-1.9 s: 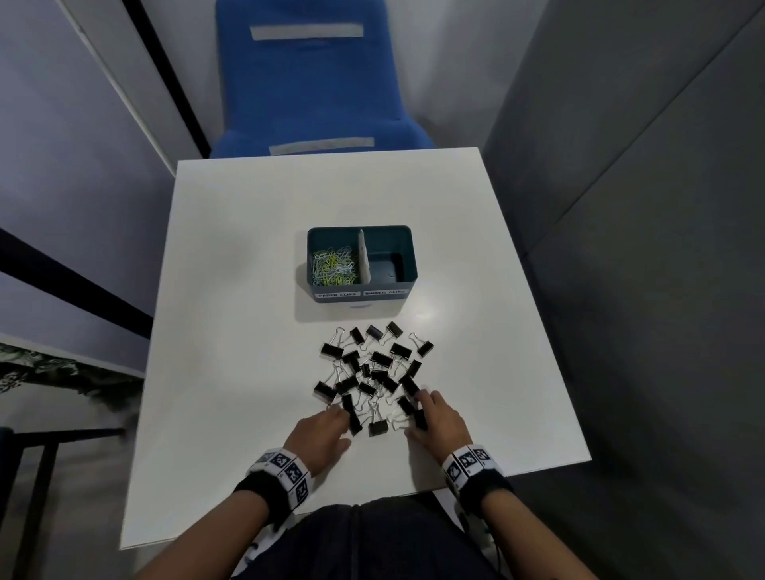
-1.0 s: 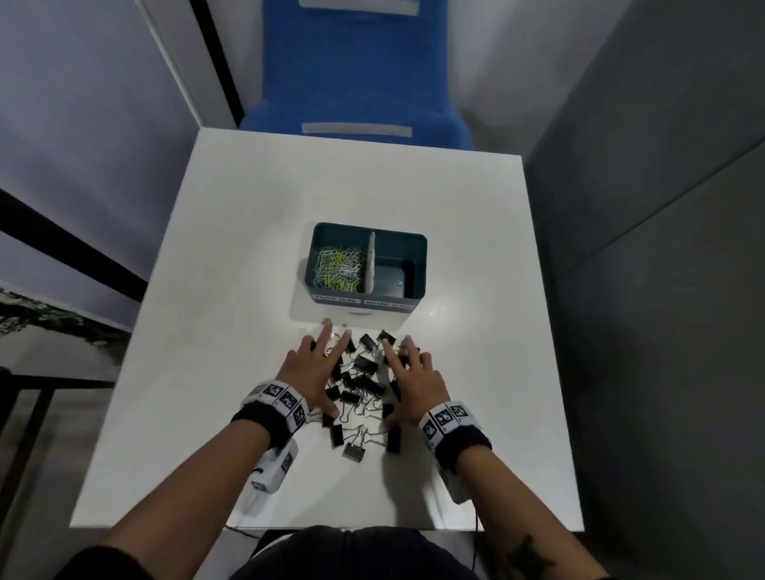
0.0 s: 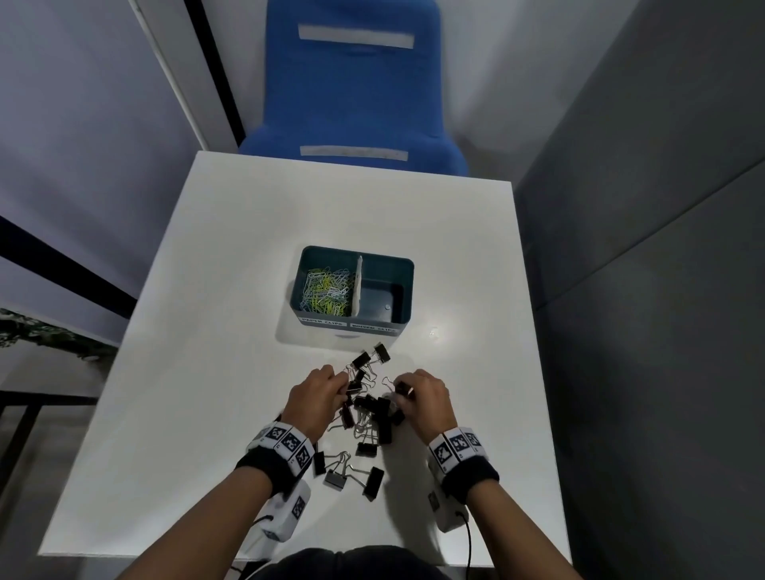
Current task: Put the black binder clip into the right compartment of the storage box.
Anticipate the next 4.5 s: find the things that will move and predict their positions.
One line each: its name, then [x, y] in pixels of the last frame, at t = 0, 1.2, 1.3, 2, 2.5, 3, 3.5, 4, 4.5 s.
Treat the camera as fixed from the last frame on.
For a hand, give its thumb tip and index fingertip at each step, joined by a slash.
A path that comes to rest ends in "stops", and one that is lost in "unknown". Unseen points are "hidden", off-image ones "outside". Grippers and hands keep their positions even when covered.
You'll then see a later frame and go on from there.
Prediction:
black binder clip: [335, 480] [335, 480] [341, 477] [342, 451] [342, 451] [342, 451] [342, 451] hidden hidden
black binder clip: [403, 389] [380, 308] [380, 308] [380, 308] [380, 308] hidden hidden hidden hidden
black binder clip: hidden hidden hidden [386, 399] [420, 392] [390, 306] hidden hidden hidden
black binder clip: hidden hidden hidden [344, 393] [359, 346] hidden hidden hidden hidden
left hand: [343, 401]/[340, 396] [322, 486]/[304, 392] [339, 477]/[324, 387] [343, 409]/[337, 388] [371, 350]/[365, 348] [334, 344]/[333, 342] [345, 458]/[333, 374] [349, 425]/[355, 388] [343, 396]/[354, 400]
right hand: [391, 394]/[394, 391] [379, 458]/[373, 377] [377, 444]/[366, 379] [379, 412]/[382, 397] [410, 404]/[405, 396] [388, 297]/[399, 276] [389, 457]/[400, 379] [371, 423]/[380, 382] [401, 416]/[414, 400]

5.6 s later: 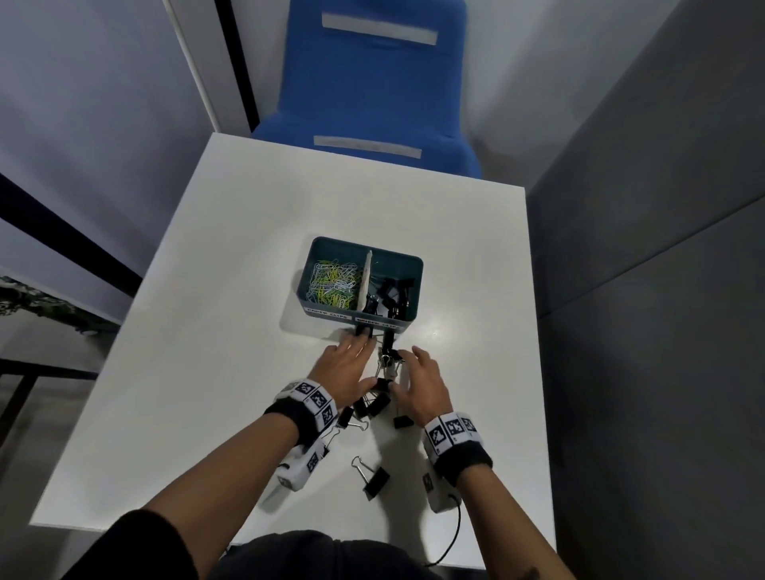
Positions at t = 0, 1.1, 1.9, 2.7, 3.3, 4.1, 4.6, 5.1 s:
black binder clip: [375, 483] [375, 483] [375, 483] [375, 483] [359, 437] hidden hidden hidden
black binder clip: hidden [370, 397] [417, 348] hidden hidden hidden hidden hidden
black binder clip: hidden hidden hidden hidden [365, 414] [403, 404] [404, 291] hidden
black binder clip: hidden hidden hidden hidden hidden [343, 402] [354, 362] [377, 308]
left hand: [375, 379]/[371, 338] [344, 426]/[361, 354] [330, 395]/[342, 392] [367, 356]/[362, 332] [348, 447]/[351, 376] [322, 430]/[342, 405] [358, 376]/[359, 364] [381, 323]/[384, 311]
right hand: [391, 381]/[399, 352] [365, 405]/[364, 363] [399, 358]/[403, 351] [389, 464]/[406, 396] [361, 445]/[365, 386] [390, 412]/[398, 413] [388, 298]/[397, 280] [383, 381]/[388, 350]

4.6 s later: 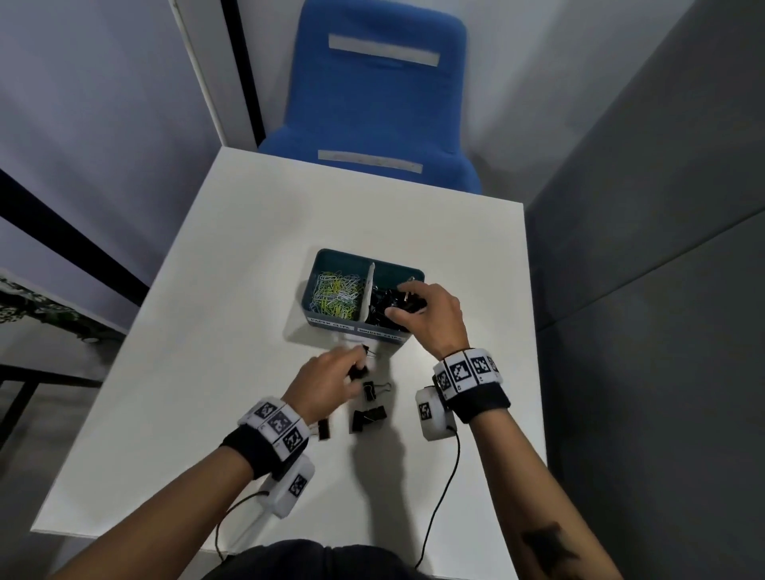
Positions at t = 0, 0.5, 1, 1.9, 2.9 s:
black binder clip: [356, 372] [379, 319] hidden hidden hidden
black binder clip: [324, 428] [327, 431] [330, 433] [387, 299] hidden
black binder clip: [369, 390] [369, 390] [364, 364] [402, 385] hidden
black binder clip: [375, 414] [375, 414] [375, 414] [375, 414] [403, 412]
left hand: [360, 385]/[361, 373] [383, 334]/[387, 322] [339, 450]/[345, 397] [394, 308]/[392, 289] [344, 440]/[366, 421]
right hand: [390, 309]/[399, 292] [385, 391]/[390, 361] [365, 430]/[356, 371] [392, 396]/[400, 358] [409, 432]/[402, 421]

